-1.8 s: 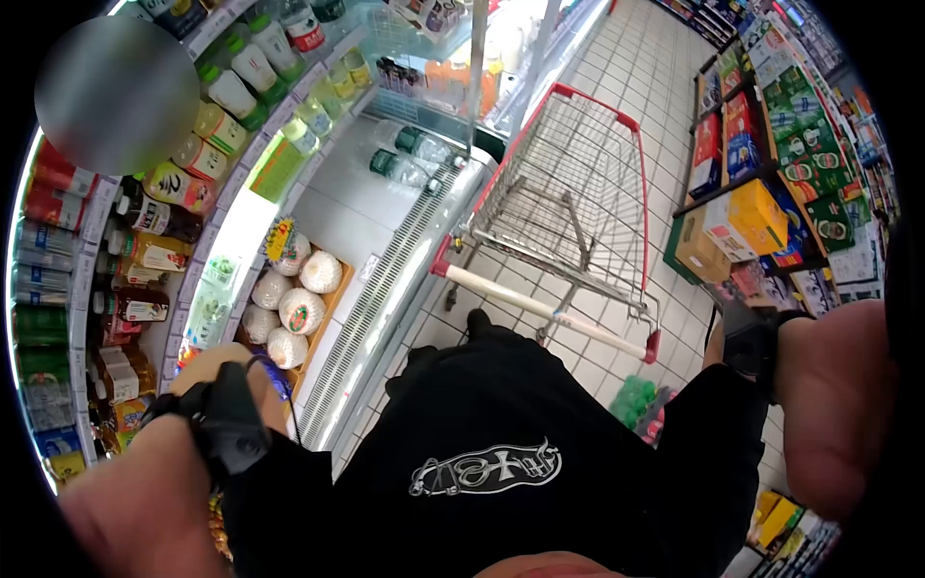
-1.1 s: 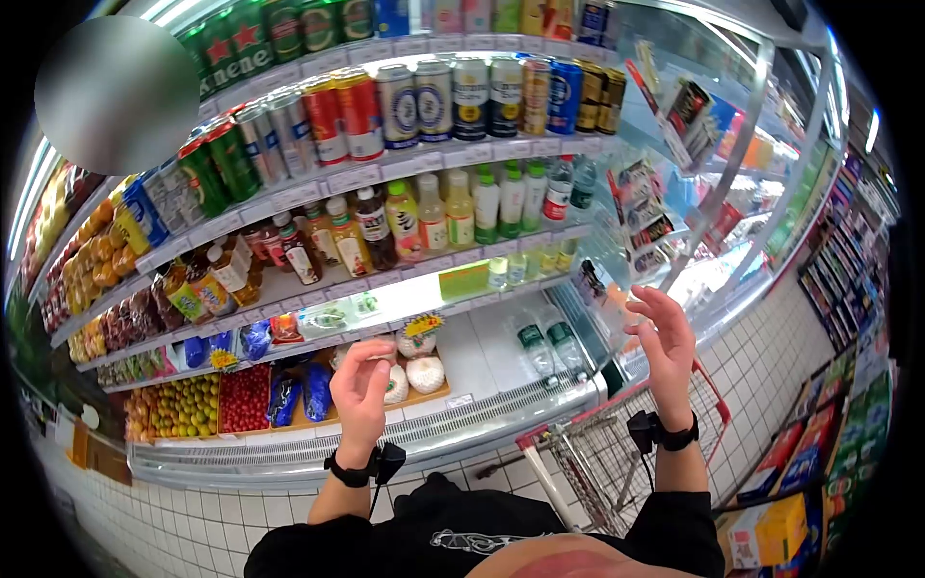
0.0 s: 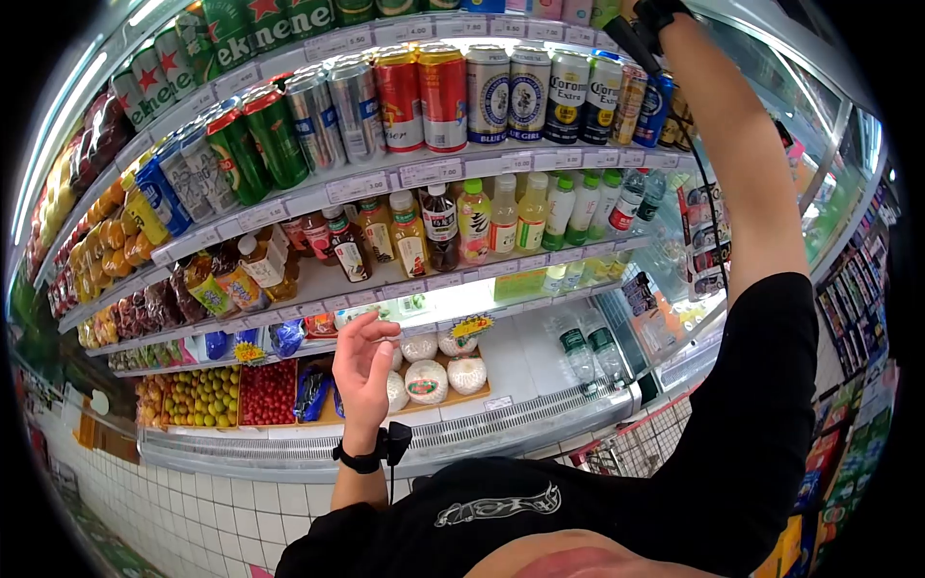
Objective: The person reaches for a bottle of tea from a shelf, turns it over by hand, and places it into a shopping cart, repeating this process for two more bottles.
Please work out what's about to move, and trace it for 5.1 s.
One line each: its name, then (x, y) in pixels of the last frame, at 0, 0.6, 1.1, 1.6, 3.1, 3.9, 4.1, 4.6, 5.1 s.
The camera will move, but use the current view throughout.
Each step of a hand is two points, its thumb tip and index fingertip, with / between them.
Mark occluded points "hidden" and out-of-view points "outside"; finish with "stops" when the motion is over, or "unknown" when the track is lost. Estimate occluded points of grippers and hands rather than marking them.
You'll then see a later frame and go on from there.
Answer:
metal shopping cart with red trim: (639, 448) (639, 448) (639, 448) (639, 448) (670, 489) (620, 522) (545, 476) (516, 534) (489, 492)

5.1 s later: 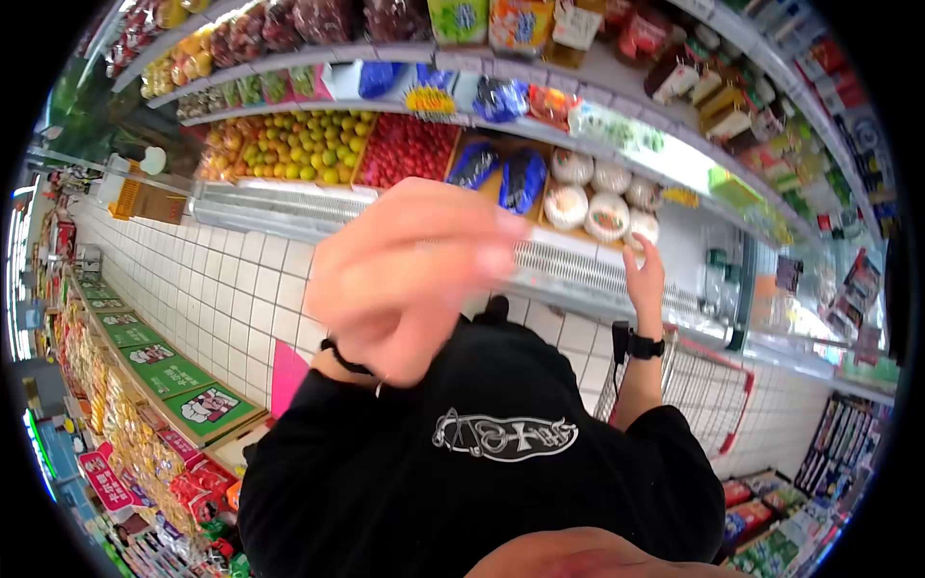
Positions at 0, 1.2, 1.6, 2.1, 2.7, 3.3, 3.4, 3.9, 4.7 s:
yellow-labeled chrysanthemum tea bottle: hidden outside outside outside (538, 97) (574, 149) (579, 154) (568, 156) (547, 139)
right hand: (627, 249)/(637, 234) (593, 123)/(585, 109) (605, 147)/(597, 135) (566, 67)/(578, 24) (530, 108)/(558, 76) (600, 146)/(582, 130) (610, 150)/(584, 134) (607, 157)/(593, 136) (577, 139)/(578, 120)

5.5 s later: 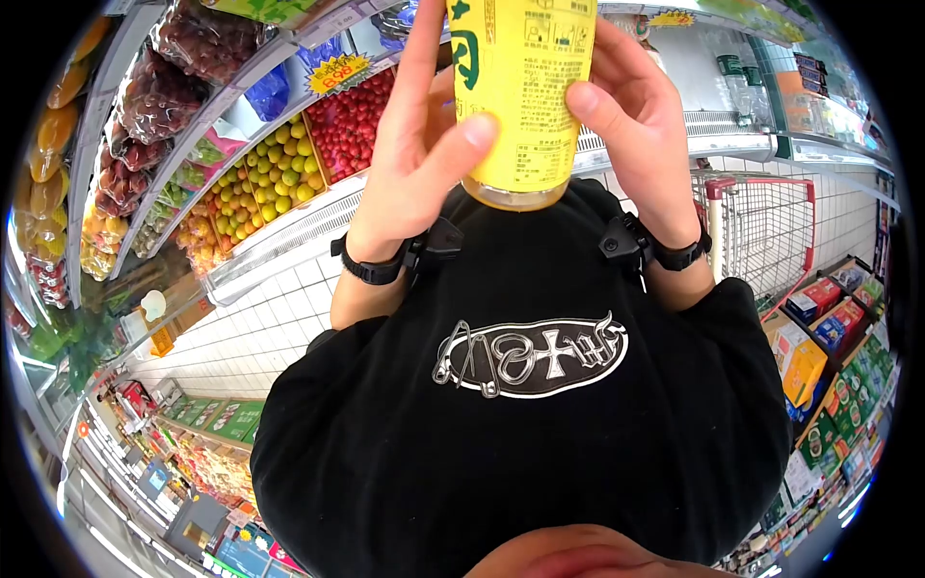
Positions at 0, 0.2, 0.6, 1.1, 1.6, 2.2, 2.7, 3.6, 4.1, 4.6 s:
yellow-labeled chrysanthemum tea bottle: (520, 84) (522, 97) (543, 101) (534, 106) (529, 95) (521, 90) (513, 84) (521, 91) (521, 79) (497, 74)
left hand: (499, 108)/outside (551, 128)/(438, 2) (571, 124)/(462, 3) (522, 108)/(464, 0) (517, 88)/(463, 8) (526, 105)/(447, 13) (525, 126)/(439, 14) (560, 188)/(444, 27) (555, 171)/(436, 20) (519, 125)/(427, 14)
right hand: (567, 93)/(568, 7) (575, 98)/(579, 2) (591, 88)/(594, 6) (585, 101)/(602, 17) (584, 104)/(599, 9) (572, 93)/(582, 13) (556, 103)/(580, 9) (565, 87)/(576, 17) (566, 97)/(575, 18) (546, 100)/(558, 12)

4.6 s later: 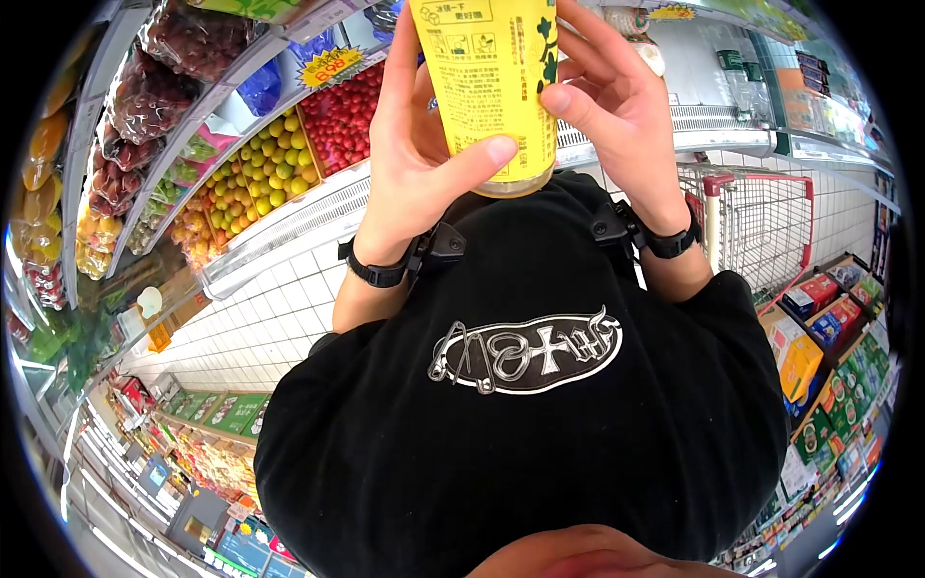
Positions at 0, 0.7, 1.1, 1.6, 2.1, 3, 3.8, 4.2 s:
yellow-labeled chrysanthemum tea bottle: (490, 72) (529, 65) (525, 66) (534, 75) (412, 118) (319, 186) (351, 201) (373, 204)
left hand: (512, 127)/(417, 10) (471, 95)/(471, 27) (460, 98)/(451, 32) (510, 137)/(479, 41) (409, 189)/(376, 96) (301, 229)/(308, 154) (267, 204)/(343, 126) (311, 207)/(361, 142)
right hand: (541, 100)/(556, 7) (562, 78)/outside (556, 82)/outside (556, 93)/outside (430, 107)/(431, 15) (317, 186)/(340, 88) (362, 251)/(414, 28) (389, 256)/(400, 69)

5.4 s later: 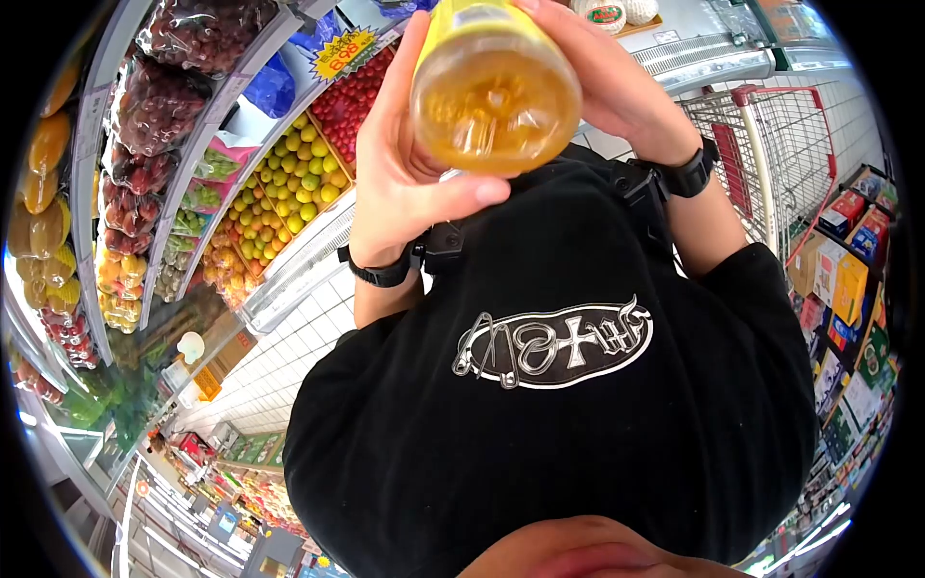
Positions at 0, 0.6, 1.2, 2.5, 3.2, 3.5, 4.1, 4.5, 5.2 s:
yellow-labeled chrysanthemum tea bottle: (491, 69) (509, 58) (538, 34) (503, 95) (485, 66) (476, 65) (455, 93) (461, 97) (704, 70)
left hand: (496, 194)/(436, 37) (497, 123)/(474, 52) (545, 97)/(477, 2) (500, 196)/(513, 78) (464, 127)/(465, 37) (474, 119)/(454, 34) (440, 144)/(448, 61) (435, 137)/(451, 68) (691, 89)/(659, 40)
right hand: outside (543, 17)/(494, 21) (579, 11)/outside (539, 143)/outside (478, 94)/outside (482, 45)/outside outside (471, 2)/outside (748, 44)/outside

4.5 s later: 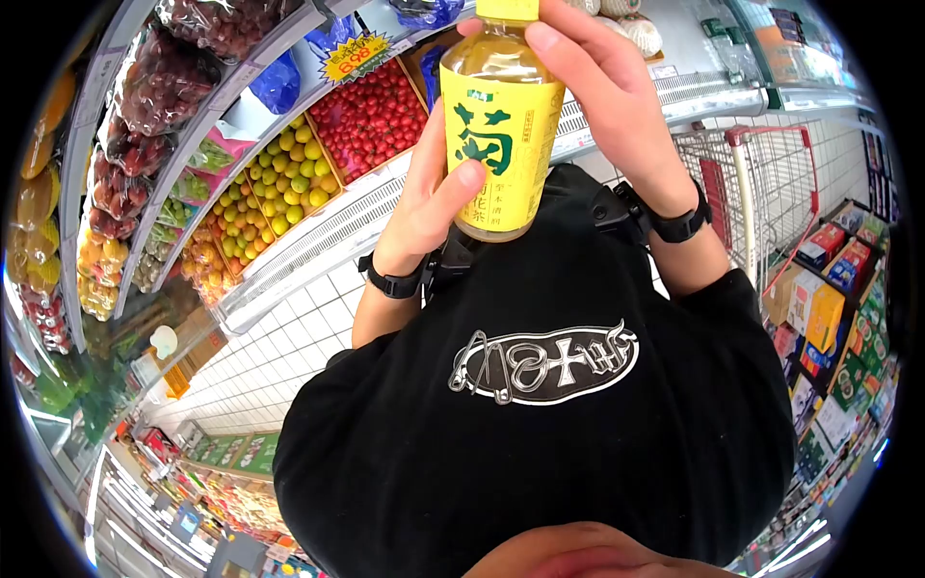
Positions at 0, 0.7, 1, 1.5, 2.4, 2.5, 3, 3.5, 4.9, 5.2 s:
yellow-labeled chrysanthemum tea bottle: (500, 123) (694, 117) (759, 136) (806, 180) (844, 214) (836, 214) (812, 241) (803, 188) (734, 143) hidden
left hand: (475, 159)/(484, 90) (703, 139)/(676, 88) (777, 124)/(748, 94) (826, 242)/(810, 132) (840, 235)/(839, 169) (822, 234)/(836, 176) (792, 236)/(817, 225) (776, 156)/(780, 146) (739, 106)/(739, 88) (693, 92)/(693, 73)
right hand: (533, 34)/(487, 4) (760, 103)/(735, 40) (794, 155)/(791, 81) (838, 171)/(830, 135) (869, 233)/(875, 208) (863, 229)/(869, 207) (846, 250)/(838, 247) (812, 183)/(807, 179) (750, 138)/(753, 131) (821, 129)/(823, 121)

